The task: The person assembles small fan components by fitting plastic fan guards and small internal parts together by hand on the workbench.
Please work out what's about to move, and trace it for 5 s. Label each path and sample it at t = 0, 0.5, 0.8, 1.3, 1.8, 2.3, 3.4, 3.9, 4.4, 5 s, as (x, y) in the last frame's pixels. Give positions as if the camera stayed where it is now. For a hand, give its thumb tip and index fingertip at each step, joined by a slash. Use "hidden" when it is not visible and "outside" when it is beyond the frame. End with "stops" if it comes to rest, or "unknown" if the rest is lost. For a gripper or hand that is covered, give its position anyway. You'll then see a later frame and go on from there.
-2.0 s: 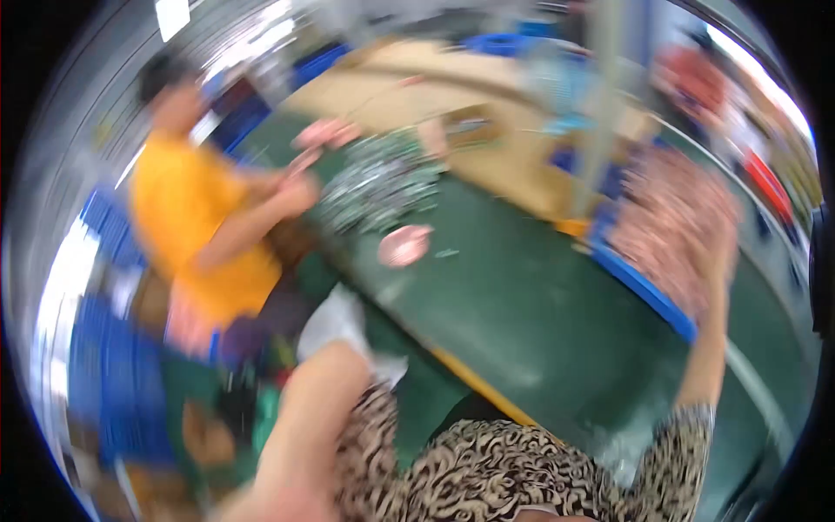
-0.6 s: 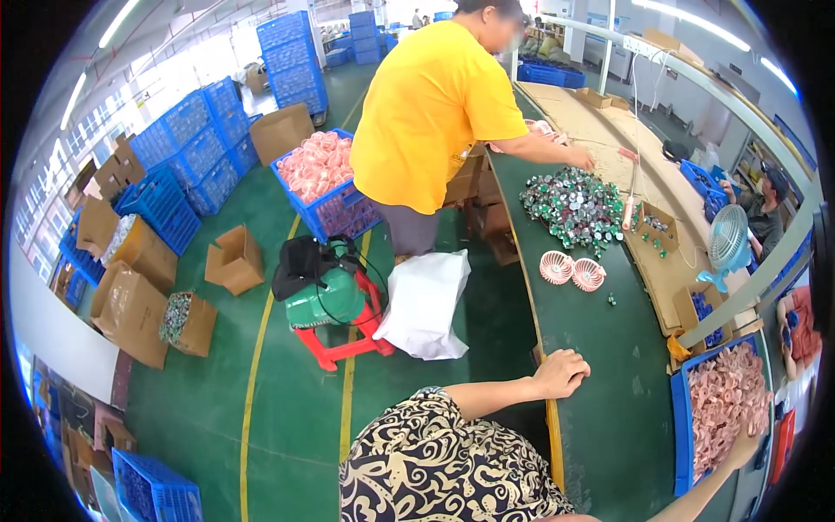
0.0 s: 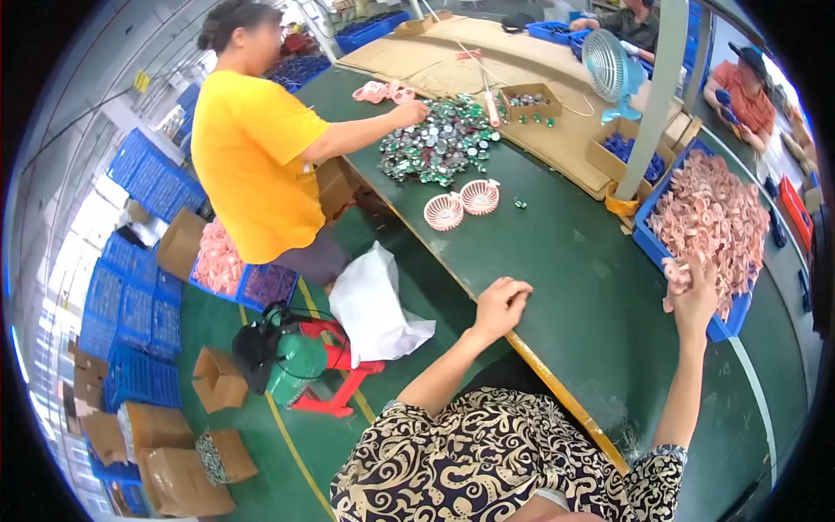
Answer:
pink fan guard: (444, 211) (434, 216) (474, 237) (539, 289) (544, 304) (556, 310) (578, 340) (583, 343) (585, 346) (579, 357)
pink fan guard: (479, 197) (477, 202) (523, 221) (566, 242) stops
handful of pink plastic brackets: (677, 278) (658, 305) stops
pink plastic bracket: hidden hidden hidden hidden hidden hidden hidden (637, 332) (639, 334) (639, 375)
left hand: (523, 291)/(527, 289) (471, 215)/(460, 204) (520, 245)/(511, 234) (545, 289)/(545, 263) (551, 315)/(549, 292) (560, 322)/(560, 294) (553, 326)/(561, 309) (555, 326)/(555, 321) (553, 330)/(555, 328) (548, 338)/(551, 333)
right hand: (682, 280)/(691, 257) (659, 313)/(666, 294) (659, 317)/(671, 297) (662, 316)/(674, 293) (652, 318)/(657, 292) (651, 318)/(656, 292) (672, 337)/(675, 333) (624, 340)/(635, 331) (639, 331)/(641, 331) (644, 383)/(656, 373)

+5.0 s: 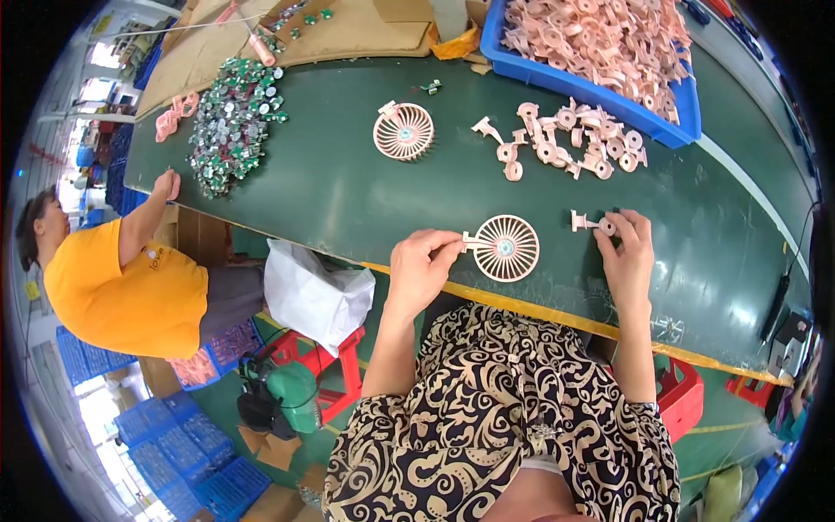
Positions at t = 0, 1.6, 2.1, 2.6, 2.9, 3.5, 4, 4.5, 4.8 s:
pink fan guard: (506, 248) (505, 249) (503, 250) (506, 247) (615, 253) (666, 262) stops
pink fan guard: (403, 132) (403, 132) (403, 132) (403, 132) (401, 134) (466, 208) (465, 208) (496, 220) (504, 236)
pink plastic bracket: (594, 223) (497, 248) (496, 251) (498, 247) hidden hidden hidden hidden hidden
pink plastic bracket: hidden hidden hidden hidden hidden (523, 160) (552, 217) (564, 221) (493, 236)
left hand: (457, 245)/(458, 237) (483, 244)/(455, 210) (483, 249)/(460, 214) (484, 246)/(468, 217) (428, 186)/(422, 159) (479, 263)/(479, 216) (430, 223)/(420, 201) (446, 230)/(445, 223) (454, 234)/(456, 228)
right hand: (605, 230)/(613, 213) (505, 253)/(511, 248) (506, 254)/(510, 245) (505, 258)/(510, 250) (609, 260)/(616, 247) (514, 167)/(523, 157) (564, 226)/(566, 217) (566, 235)/(576, 216) (508, 243)/(519, 227)

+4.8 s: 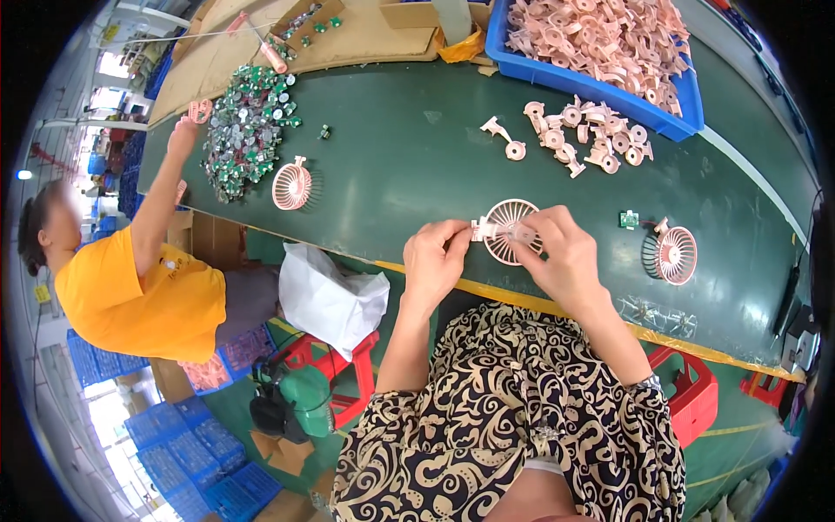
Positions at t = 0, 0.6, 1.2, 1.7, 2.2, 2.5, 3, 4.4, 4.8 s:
pink fan guard: (514, 231) (510, 230) (519, 231) (520, 230) (521, 232) (555, 239) (677, 253) (710, 250) (710, 250)
pink fan guard: (292, 185) (292, 185) (292, 185) (292, 185) (292, 191) (377, 191) (524, 226) (529, 235) (540, 230)
pink plastic bracket: (504, 231) (494, 230) (517, 231) (513, 231) (513, 233) (543, 241) hidden hidden hidden
pink plastic bracket: hidden hidden hidden hidden hidden hidden hidden (605, 173) (643, 227)
left hand: (465, 232)/(467, 226) (466, 225)/(465, 225) (497, 220)/(470, 195) (396, 189)/(373, 173) (298, 200)/(278, 193) (371, 210)/(369, 206) (521, 288)/(525, 247) (478, 237)/(476, 231) (489, 235)/(488, 227)
right hand: (519, 238)/(528, 222) (512, 238)/(515, 228) (516, 236)/(517, 226) (514, 245)/(516, 219) (527, 267)/(512, 243) (554, 276)/(547, 258) (662, 269)/(671, 257) (613, 198)/(625, 179) (642, 236)/(650, 225)

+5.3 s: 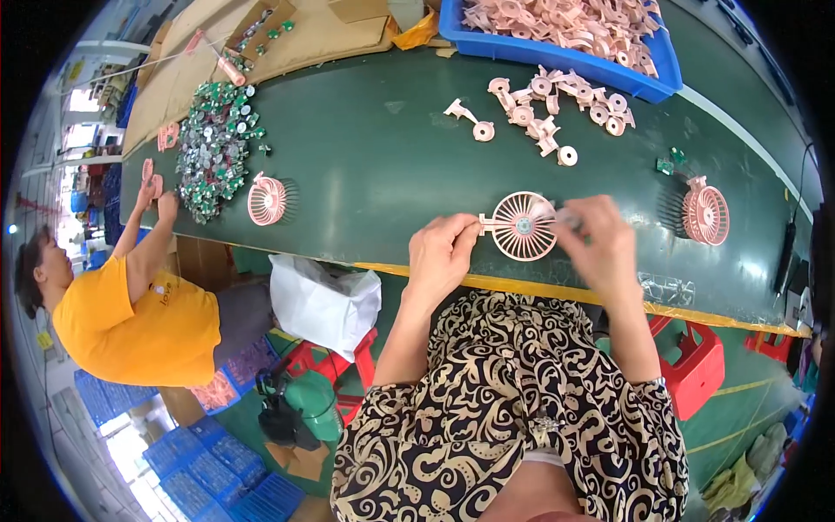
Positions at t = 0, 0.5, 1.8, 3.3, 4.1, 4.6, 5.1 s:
pink fan guard: (524, 226) (524, 226) (523, 224) (736, 202) stops
pink fan guard: (266, 201) (266, 201) (266, 201) (349, 185) (474, 199) (481, 204) (495, 207)
pink plastic bracket: (555, 215) (509, 226) (518, 222) hidden hidden hidden hidden
pink plastic bracket: hidden hidden hidden hidden (601, 166) (640, 135) (619, 200)
left hand: (476, 225)/(477, 223) (478, 224)/(478, 225) (506, 217)/(478, 182) (400, 210)/(381, 187) (437, 207)/(434, 169) (436, 210)/(433, 202) (445, 217)/(449, 209)
right hand: (560, 225)/(574, 204) (519, 236)/(524, 225) (519, 241)/(527, 222) (622, 120)/(621, 107) (605, 172)/(604, 159) (640, 146)/(648, 118) (626, 198)/(632, 180)

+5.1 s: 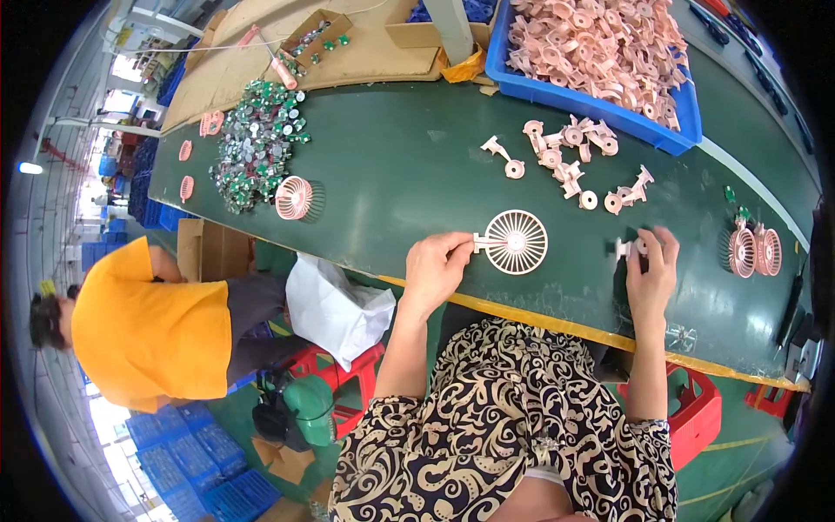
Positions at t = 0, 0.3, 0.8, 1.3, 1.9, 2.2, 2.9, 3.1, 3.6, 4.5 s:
pink fan guard: (515, 241) (535, 254) (541, 257) (538, 258) (536, 259) (544, 259) (545, 258) (533, 259) (536, 257) (541, 260)
pink plastic bracket: (631, 247) (632, 245) (528, 259) (524, 262) (520, 263) (546, 271) hidden hidden hidden hidden
pink plastic bracket: (582, 194) (582, 194) (582, 194) (582, 194) (582, 194) (582, 194) (582, 194) (582, 194) (583, 196) (526, 259)
left hand: (468, 246)/(472, 239) (485, 253)/(487, 248) (495, 255)/(495, 252) (499, 251)/(496, 258) (489, 258)/(490, 254) (493, 256)/(495, 253) (481, 250)/(485, 247) (478, 252)/(481, 249) (491, 256)/(494, 252) (495, 255)/(496, 249)
right hand: (638, 245)/(646, 228) (635, 255)/(641, 239) (537, 267)/(542, 255) (537, 265)/(539, 256) (539, 268)/(540, 259) (558, 281)/(563, 264) (616, 381)/(623, 382) (605, 362)/(607, 356) (585, 204)/(590, 189) (539, 270)/(547, 255)

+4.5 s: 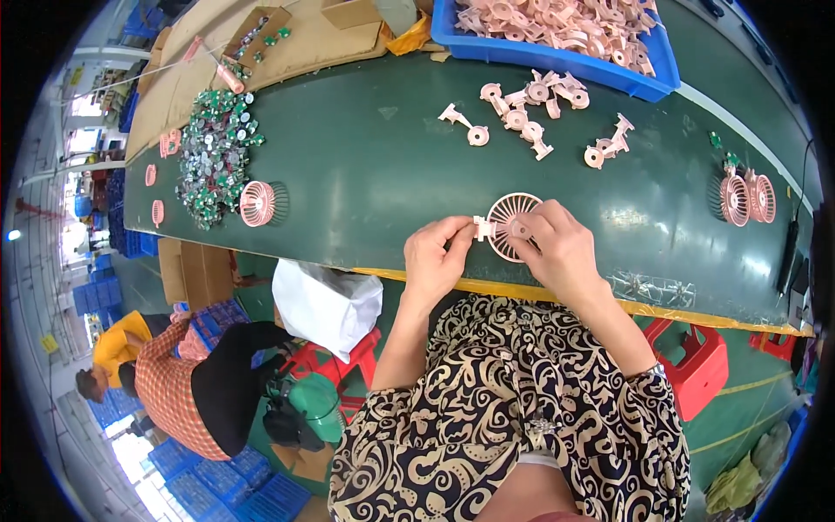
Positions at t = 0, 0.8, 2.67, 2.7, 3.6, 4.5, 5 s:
pink fan guard: (518, 227) (529, 214) (710, 204) stops
pink fan guard: (257, 204) (257, 204) (509, 213) (507, 212) (532, 240) (520, 237) (693, 233)
pink plastic bracket: hidden (600, 153) (603, 199) (595, 207) (522, 241) (512, 235) hidden
left hand: (469, 228)/(470, 221) (497, 210)/(467, 183) (468, 204)/(473, 179) (466, 206)/(469, 183) (481, 235)/(483, 231) (490, 224)/(469, 198) (479, 207)/(470, 180)
right hand: (518, 237)/(523, 221) (514, 233)/(519, 217) (609, 207)/(608, 200) (608, 208)/(607, 200) (529, 244)/(537, 232) (511, 258)/(514, 236) (662, 243)/(680, 235)

